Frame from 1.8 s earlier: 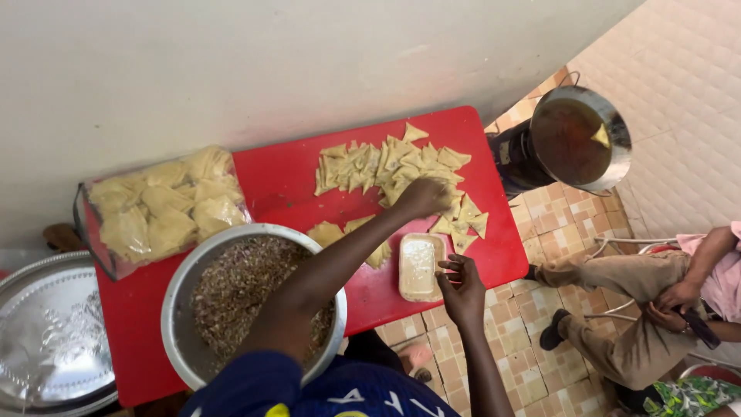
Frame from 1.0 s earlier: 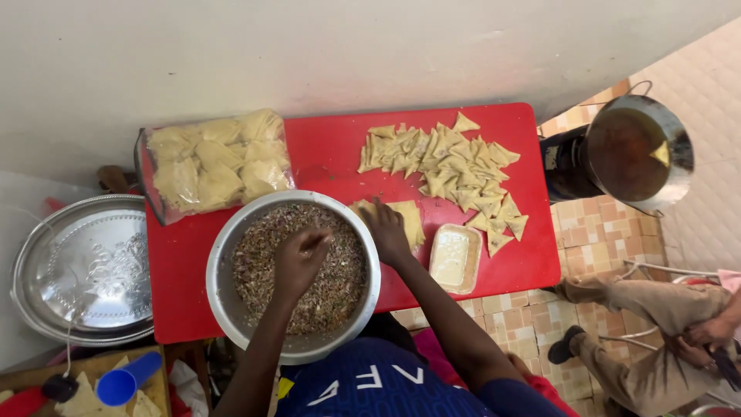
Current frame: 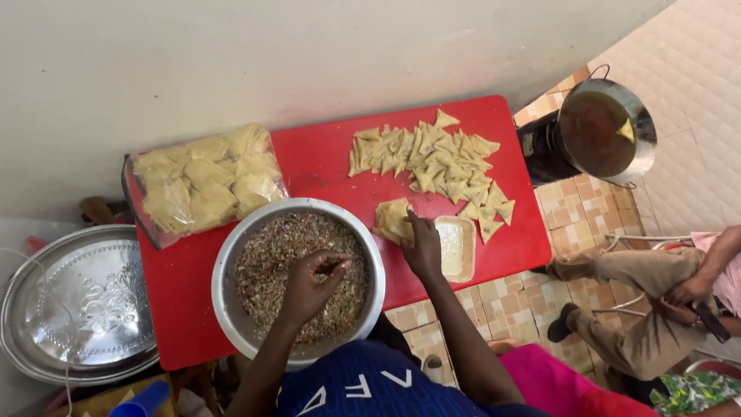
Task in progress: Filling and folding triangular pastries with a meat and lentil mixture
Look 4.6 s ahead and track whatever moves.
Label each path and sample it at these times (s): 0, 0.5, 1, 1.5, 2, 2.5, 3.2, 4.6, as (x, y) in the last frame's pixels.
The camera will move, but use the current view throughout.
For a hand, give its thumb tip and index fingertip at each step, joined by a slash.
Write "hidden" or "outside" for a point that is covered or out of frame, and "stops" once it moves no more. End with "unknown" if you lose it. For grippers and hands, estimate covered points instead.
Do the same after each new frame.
pastry wrapper folded into a samosa: hidden hidden (401, 198) (369, 234) (324, 255) (283, 279) (245, 301) (279, 297)
left hand: (347, 261)/(351, 256) (339, 269)/(343, 261) (395, 268)/(395, 242) (348, 247)/(356, 220) (319, 269)/(303, 242) (286, 283)/(254, 249) (258, 336)/(242, 276) (283, 322)/(286, 281)
right hand: (402, 241)/(407, 211) (409, 230)/(411, 216) (418, 201)/(423, 183) (382, 236)/(379, 229) (333, 261)/(339, 237) (282, 281)/(283, 268) (315, 291)/(313, 285) (291, 314)/(289, 313)

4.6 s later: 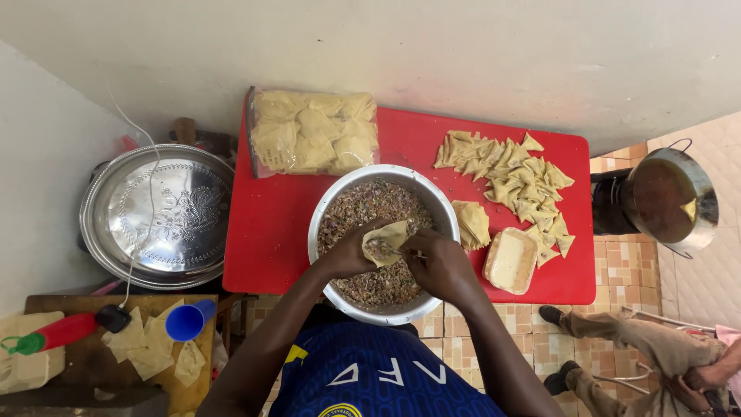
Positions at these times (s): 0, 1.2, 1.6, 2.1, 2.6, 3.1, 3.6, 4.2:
pastry wrapper folded into a samosa: (384, 243) (387, 223) (394, 231) (436, 240) (456, 224) (458, 229) (482, 239) (447, 209)
metal spoon: (403, 254) hidden (400, 272) stops
left hand: (381, 267)/(397, 230) (394, 256)/(396, 232) (401, 248)/(406, 237) (433, 215)/(453, 201) (456, 222)/(453, 214) (459, 231)/(462, 219) (465, 253)/(470, 226) (442, 203)/(437, 192)
right hand: (408, 257)/(405, 256) (412, 257)/(404, 218) (407, 237)/(415, 226) (441, 246)/(448, 225) (500, 290)/(510, 280) (487, 270)/(503, 275) (495, 257)/(513, 234) (452, 232)/(471, 238)

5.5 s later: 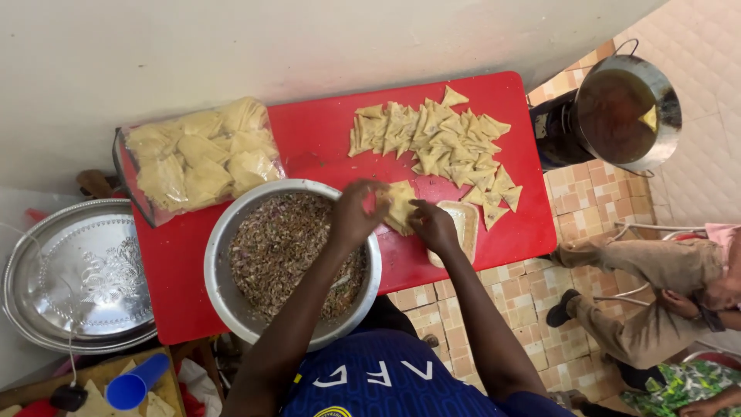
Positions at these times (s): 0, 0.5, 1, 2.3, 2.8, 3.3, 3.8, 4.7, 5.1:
pastry wrapper folded into a samosa: hidden hidden (431, 175) (298, 248) (253, 301) (232, 287) (210, 288) (225, 282) (242, 293)
metal spoon: (342, 281) (342, 281) (342, 281) (342, 281) (342, 281) (316, 298) (310, 304) (299, 248) hidden
left hand: (387, 204)/(387, 189) (419, 322)/(417, 298) (426, 271)/(425, 227) (298, 253)/(286, 247) (296, 314)/(277, 256) (239, 322)/(225, 269) (227, 311)/(210, 261) (250, 316)/(238, 269) (270, 326)/(268, 274)
right hand: (411, 223)/(410, 203) (407, 228)/(406, 204) (433, 183)/(435, 166) (309, 247)/(301, 228) (239, 270)/(238, 261) (325, 292)/(328, 289) (319, 302)/(317, 296) (298, 269)/(302, 271) (244, 304)/(246, 247)

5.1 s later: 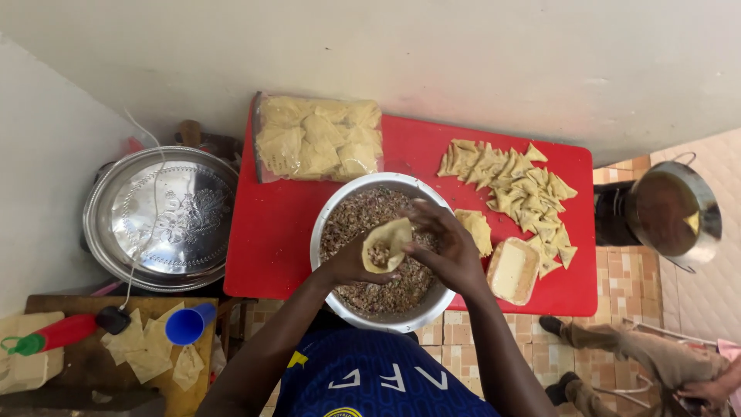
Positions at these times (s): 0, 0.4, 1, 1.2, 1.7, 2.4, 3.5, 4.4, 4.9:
pastry wrapper folded into a samosa: (386, 246) (391, 254) (401, 232) (399, 225) (393, 234) (419, 251) (442, 236) (437, 223) (474, 188)
left hand: (392, 284)/(401, 239) (406, 265)/(410, 237) (418, 264)/(414, 229) (415, 257)/(409, 226) (413, 257)/(415, 241) (422, 214)/(441, 214) (464, 237)/(468, 230) (435, 215)/(432, 198) (498, 195)/(482, 197)
right hand: (401, 252)/(415, 204) (399, 231)/(402, 215) (411, 256)/(416, 229) (415, 250)/(424, 258) (409, 247)/(403, 228) (433, 254)/(439, 234) (497, 273)/(516, 277) (437, 242)/(472, 225) (544, 262)/(554, 259)

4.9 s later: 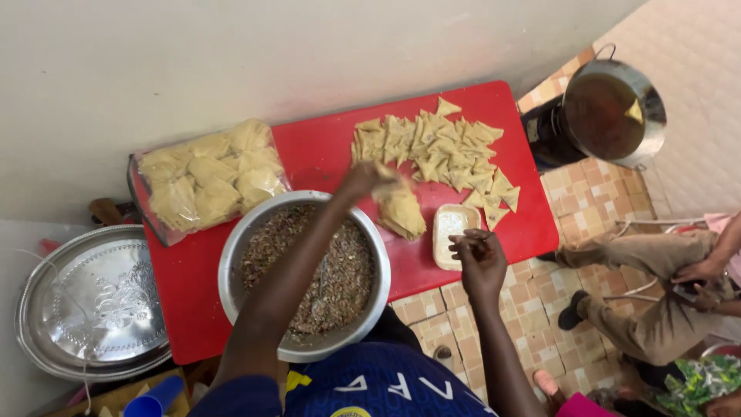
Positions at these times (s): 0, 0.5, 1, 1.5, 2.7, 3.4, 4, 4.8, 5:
pastry wrapper folded into a samosa: (386, 176) (352, 153) (338, 156) stops
pastry wrapper folded into a samosa: hidden hidden (417, 181) (340, 238) (252, 286) (230, 281) (255, 276) (238, 280) (256, 276)
metal spoon: hidden hidden hidden hidden hidden (319, 310) (275, 276) (332, 326) (310, 295)
left hand: (398, 182)/(387, 188) (371, 158)/(355, 143) (381, 228)/(380, 211) (338, 255)/(333, 230) (280, 308)/(263, 261) (259, 307)/(229, 260) (275, 303)/(258, 251) (251, 296)/(231, 256) (269, 295)/(246, 249)
right hand: (457, 239)/(465, 233) (408, 229)/(404, 215) (407, 201)/(403, 192) (337, 253)/(339, 224) (256, 240)/(252, 234) (328, 308)/(320, 296) (277, 285)/(261, 283) (336, 315)/(336, 314) (324, 300)/(316, 295)

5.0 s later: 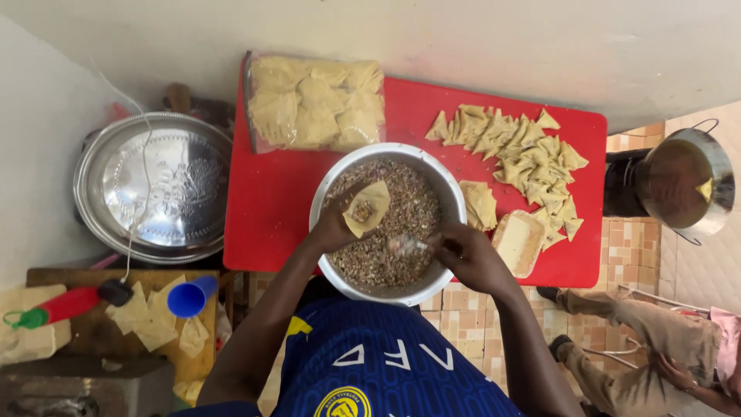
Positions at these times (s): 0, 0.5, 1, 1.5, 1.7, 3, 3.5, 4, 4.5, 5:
pastry wrapper folded into a samosa: (366, 208) (379, 220) (359, 216) (387, 223) (390, 230) (414, 214) (478, 229) (483, 207) (468, 213) (487, 231)
metal spoon: (408, 244) (407, 253) (407, 261) (432, 201) (427, 209) (388, 270) (388, 270) hidden hidden hidden
left hand: (372, 231)/(366, 180) (383, 240)/(385, 201) (361, 235)/(359, 196) (389, 243)/(396, 207) (394, 255)/(398, 211) (420, 233)/(425, 220) (478, 195)/(499, 193) (485, 210)/(479, 201) (474, 214)/(472, 204) (475, 240)/(478, 212)
right hand: (440, 252)/(432, 245) (417, 220)/(410, 217) (434, 260)/(427, 255) (442, 224)/(442, 221) (420, 236)/(430, 215) (420, 222)/(435, 205) (479, 236)/(492, 216) (494, 269)/(504, 258) (508, 248)/(527, 258) (479, 258)/(502, 233)

